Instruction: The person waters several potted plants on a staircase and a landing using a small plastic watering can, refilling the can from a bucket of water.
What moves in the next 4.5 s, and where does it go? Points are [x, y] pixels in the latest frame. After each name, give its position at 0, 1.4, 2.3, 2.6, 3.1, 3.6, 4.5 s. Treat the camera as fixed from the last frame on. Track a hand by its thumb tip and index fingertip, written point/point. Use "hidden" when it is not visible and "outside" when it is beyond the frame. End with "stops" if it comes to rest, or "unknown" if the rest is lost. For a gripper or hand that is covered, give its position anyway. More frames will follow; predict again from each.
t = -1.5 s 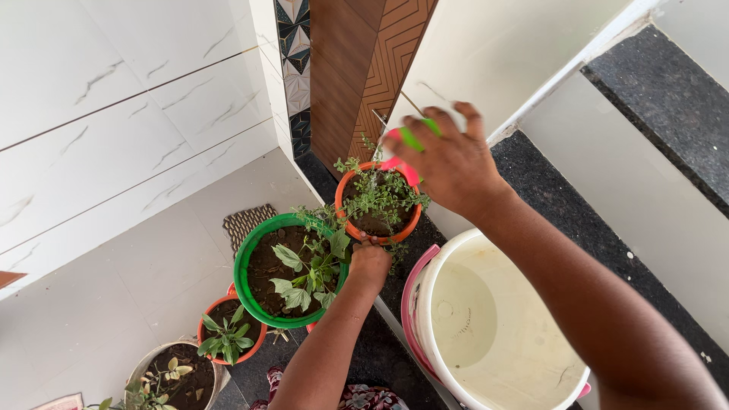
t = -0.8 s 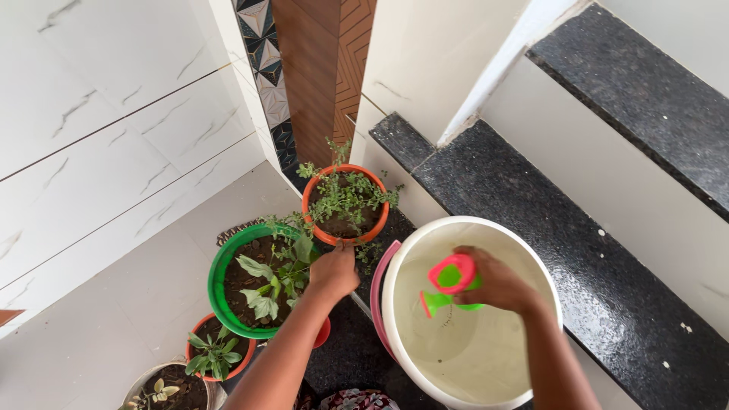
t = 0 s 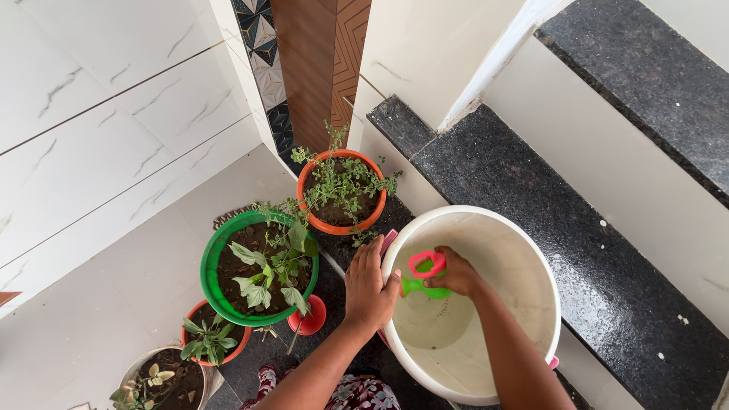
small green and pink watering can: [431, 277] [474, 243] [329, 237] [308, 234] [306, 221] [278, 232] [240, 215]
white bucket with pink handle: [470, 305] [467, 301] [465, 290] stops
left hand: [396, 273]/[378, 238] [401, 265]/[386, 236] [290, 292]/[259, 266] [295, 287]/[278, 259] [348, 318]/[339, 277] [315, 285]/[299, 258] [335, 313]/[330, 289]
right hand: [425, 287]/[437, 252] [464, 274]/[485, 213] [335, 267]/[331, 198] [316, 264]/[302, 195] [316, 248]/[296, 186] [294, 259]/[264, 197] [266, 232]/[211, 192]

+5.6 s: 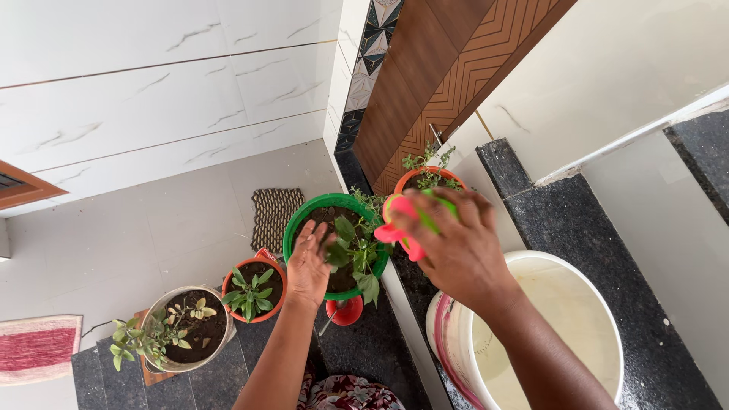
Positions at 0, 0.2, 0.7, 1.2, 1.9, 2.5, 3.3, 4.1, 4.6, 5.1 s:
small green and pink watering can: [416, 219] [466, 223] [539, 327] [487, 339] [479, 323] [503, 311] [480, 319] [570, 285] [443, 224] [407, 193]
white bucket with pink handle: [533, 335] [533, 335] [551, 357] [548, 361] [551, 364] [560, 362] [562, 357] [536, 318] stops
left hand: [315, 239]/[312, 223] [326, 254]/[314, 233] [503, 341]/[502, 293] [494, 345]/[495, 313] [495, 340]/[495, 316] [500, 335]/[510, 292] [499, 325]/[507, 280] [456, 307]/[459, 284] [385, 266]/[351, 219] [386, 242]/[363, 206]
right hand: [428, 242]/[389, 220] [444, 248]/[480, 197] [529, 336]/[551, 296] [478, 336]/[497, 308] [472, 319]/[497, 305] [495, 320]/[522, 291] [472, 317]/[486, 295] [553, 301]/[589, 262] [437, 249]/[447, 188] [403, 224]/[394, 169]

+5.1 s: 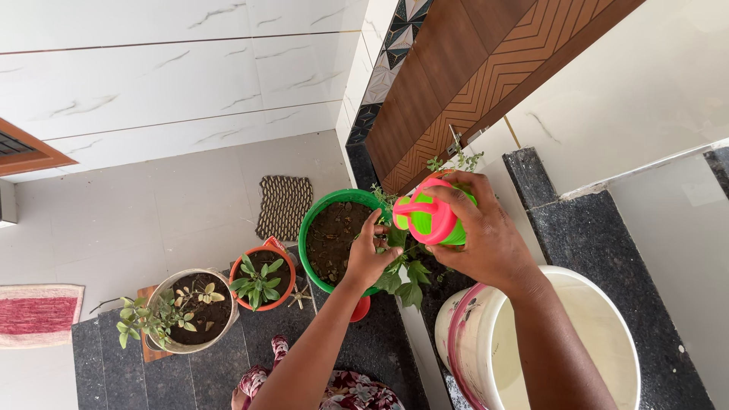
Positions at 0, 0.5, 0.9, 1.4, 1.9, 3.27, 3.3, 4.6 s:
small green and pink watering can: [439, 215] [434, 230] [405, 227] [408, 198] [397, 187] [521, 337] [517, 338] [591, 351]
white bucket with pink handle: [547, 345] [547, 345] [547, 345] [547, 345] [547, 345] [588, 395] stops
left hand: [400, 251]/[379, 211] [360, 218]/[352, 211] [395, 254]/[396, 242] [387, 287]/[369, 258] [391, 287]/[374, 258] [534, 370]/[547, 320] [535, 369]/[548, 319] [537, 364]/[543, 322]
right hand: [430, 246]/[428, 189] [433, 266]/[422, 204] [409, 267]/[379, 209] [409, 232]/[365, 209] [395, 226]/[359, 216] [522, 340]/[534, 315] [518, 339]/[531, 316] [575, 370]/[609, 329]

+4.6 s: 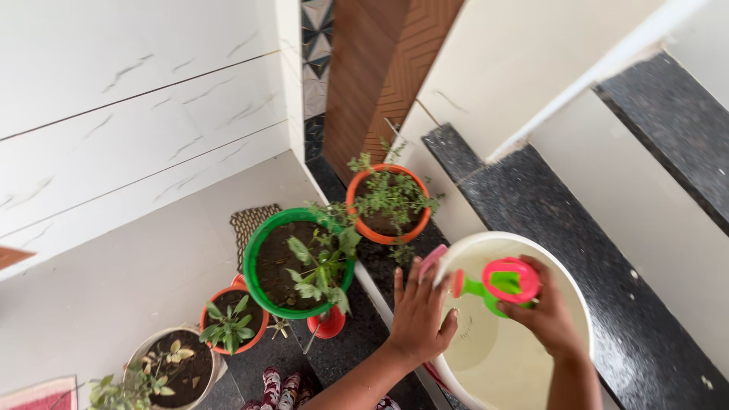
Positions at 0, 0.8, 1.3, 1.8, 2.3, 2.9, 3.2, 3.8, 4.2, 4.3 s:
small green and pink watering can: [507, 287] [277, 242] [255, 201] [272, 188] [223, 214] [176, 195] [194, 197] [173, 188] [201, 197] [221, 199]
white bucket with pink handle: [509, 325] [478, 302] stops
left hand: [453, 311]/[448, 272] [287, 320]/[239, 292] [297, 322]/[243, 290] [295, 326]/[244, 292] [295, 323]/[245, 291] [295, 324]/[243, 292] [296, 325]/[248, 293] [294, 324]/[248, 292] [295, 325]/[242, 293] [295, 325]/[241, 292]
right hand: [497, 309]/[518, 263] [308, 273]/[305, 210] [292, 232]/[285, 173] [311, 215]/[303, 158] [288, 251]/[260, 189] [251, 229]/[199, 180] [268, 234]/[212, 187] [238, 229]/[189, 222] [251, 242]/[209, 240] [262, 238]/[223, 238]

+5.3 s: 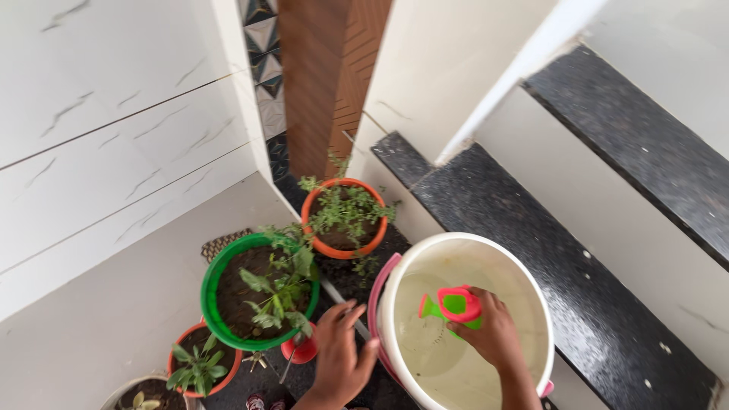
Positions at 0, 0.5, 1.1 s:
white bucket with pink handle: [465, 323] [471, 324] [474, 302]
left hand: [372, 341]/[355, 308] [414, 302]/[403, 259] [414, 288]/[408, 247]
right hand: [449, 327]/[469, 290] [512, 358]/[541, 326] [538, 343]/[570, 312]

